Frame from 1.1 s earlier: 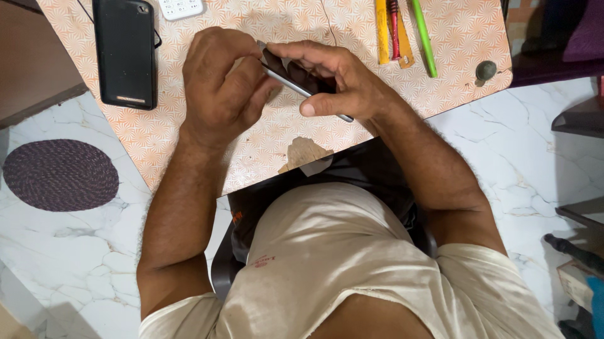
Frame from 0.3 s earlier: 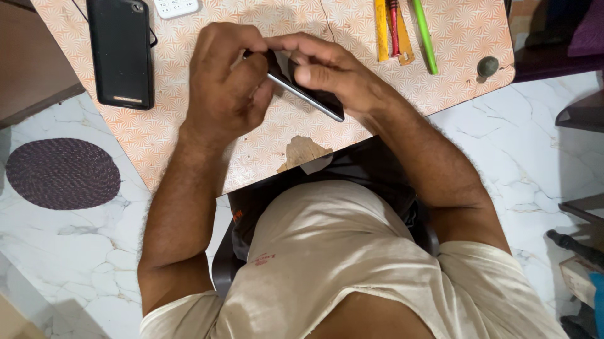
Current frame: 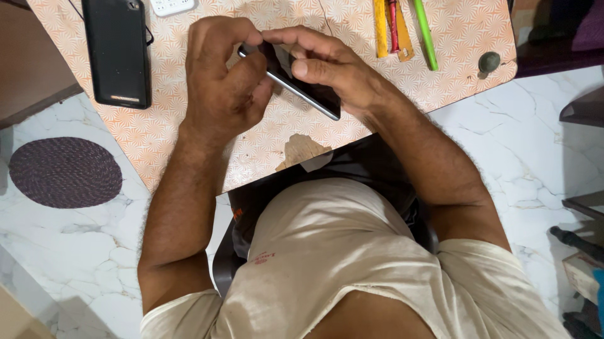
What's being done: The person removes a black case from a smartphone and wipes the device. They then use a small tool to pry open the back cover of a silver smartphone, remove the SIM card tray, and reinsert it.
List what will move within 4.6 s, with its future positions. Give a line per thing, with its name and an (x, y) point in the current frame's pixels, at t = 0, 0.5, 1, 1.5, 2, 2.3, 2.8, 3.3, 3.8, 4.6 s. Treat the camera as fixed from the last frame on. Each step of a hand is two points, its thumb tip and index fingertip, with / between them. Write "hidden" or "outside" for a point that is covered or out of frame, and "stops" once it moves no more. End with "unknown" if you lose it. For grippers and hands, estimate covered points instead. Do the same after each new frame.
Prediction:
silver smartphone: (288, 78) (285, 73) (284, 74) (282, 74) (282, 73) (278, 73) (276, 70) (276, 66) (280, 76) (272, 79)
left hand: (272, 66)/(260, 64) (297, 80)/(271, 72) (310, 95)/(288, 74) (325, 110)/(291, 74) (336, 116)/(300, 83) (323, 108)/(301, 97) (324, 111)/(306, 107) (327, 112)/(305, 104) (292, 104)/(258, 78) (246, 78)/(234, 65)
right hand: (295, 70)/(264, 38) (293, 68)/(264, 41) (297, 62)/(265, 41) (293, 61)/(263, 40) (290, 58)/(268, 50) (292, 62)/(259, 36) (290, 63)/(260, 34) (294, 70)/(264, 24) (308, 73)/(253, 43) (274, 102)/(254, 60)

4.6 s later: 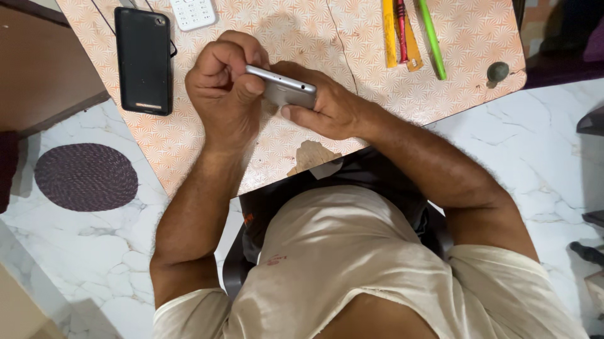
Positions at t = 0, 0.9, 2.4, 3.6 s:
silver smartphone: (281, 89) (296, 101) stops
left hand: (256, 87)/(246, 74) (281, 100)/(265, 84) (287, 111)/(265, 98) (302, 125)/(264, 97)

